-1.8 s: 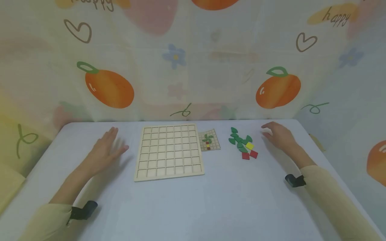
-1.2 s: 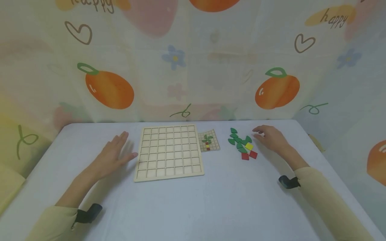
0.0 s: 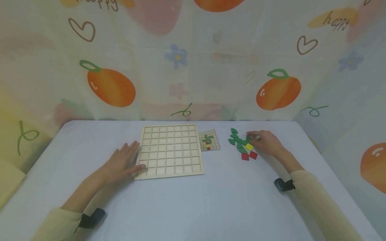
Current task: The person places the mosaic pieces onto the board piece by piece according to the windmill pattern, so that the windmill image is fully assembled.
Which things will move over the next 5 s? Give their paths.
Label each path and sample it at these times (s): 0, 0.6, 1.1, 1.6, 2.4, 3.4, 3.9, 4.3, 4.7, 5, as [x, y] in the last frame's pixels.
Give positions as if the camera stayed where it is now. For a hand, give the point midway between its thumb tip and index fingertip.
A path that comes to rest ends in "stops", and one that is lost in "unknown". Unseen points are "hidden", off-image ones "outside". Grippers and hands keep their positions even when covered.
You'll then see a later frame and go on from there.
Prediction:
green quarter-circle mosaic piece: [249, 139] [249, 139] [247, 139] [246, 136] [245, 132] [227, 126] [220, 128] [217, 128] [211, 130] [206, 132]
right hand: [244, 138] [243, 138] [242, 138] [240, 136] [239, 132] [222, 127] [215, 128] [212, 128] [207, 129] [202, 130]

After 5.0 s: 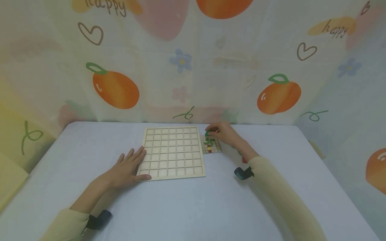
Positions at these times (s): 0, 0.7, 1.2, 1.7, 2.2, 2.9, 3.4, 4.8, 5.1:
green quarter-circle mosaic piece: [207, 134] [197, 135] [187, 137] [179, 137] [175, 137] stops
right hand: [203, 132] [192, 133] [182, 135] [175, 134] [171, 134] [168, 135] [169, 135] [181, 132] [187, 133]

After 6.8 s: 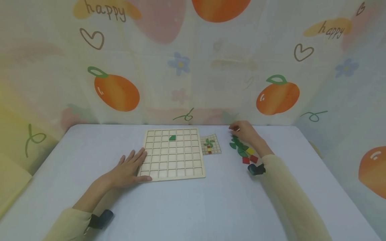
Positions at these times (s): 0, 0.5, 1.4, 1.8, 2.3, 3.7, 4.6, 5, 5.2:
green quarter-circle mosaic piece: [235, 135] [235, 135] [235, 134] [235, 133] [232, 130] [207, 132] [184, 137] [179, 139] [178, 140]
right hand: [226, 131] [227, 134] [228, 134] [228, 133] [227, 130] [202, 132] [180, 136] [175, 138] [174, 138]

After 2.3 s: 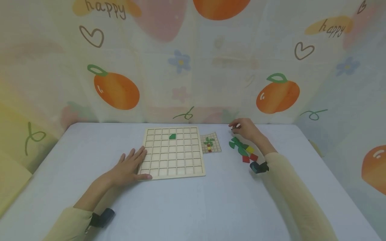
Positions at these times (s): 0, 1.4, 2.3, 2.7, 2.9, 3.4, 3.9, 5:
green quarter-circle mosaic piece: [232, 129] [207, 131] [184, 135] [179, 138] [178, 138] [172, 141] stops
right hand: [227, 129] [202, 131] [180, 135] [175, 137] [174, 137] [169, 139] [169, 140] [172, 138]

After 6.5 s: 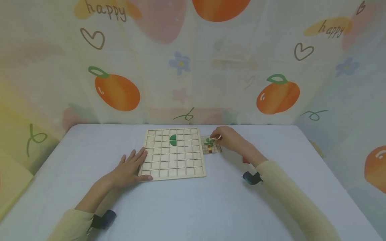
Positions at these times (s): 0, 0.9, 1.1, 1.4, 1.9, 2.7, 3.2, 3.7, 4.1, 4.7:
green quarter-circle mosaic piece: [232, 145] [232, 145] [232, 145] [232, 145] [231, 145] [221, 139] [211, 136] [198, 139] [191, 140] [182, 142]
right hand: [211, 139] [227, 146] [225, 146] [225, 146] [226, 149] [216, 139] [206, 136] [194, 138] [187, 139] [178, 141]

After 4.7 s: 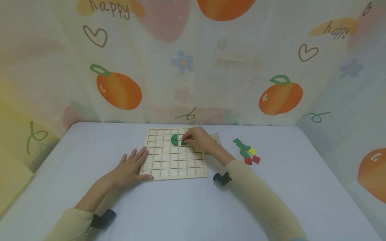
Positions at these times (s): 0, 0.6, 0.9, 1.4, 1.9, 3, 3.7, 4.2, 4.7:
right hand: [180, 141] [178, 141] [178, 140] [178, 140] [179, 141] [204, 132] [222, 134] [232, 138] [231, 139]

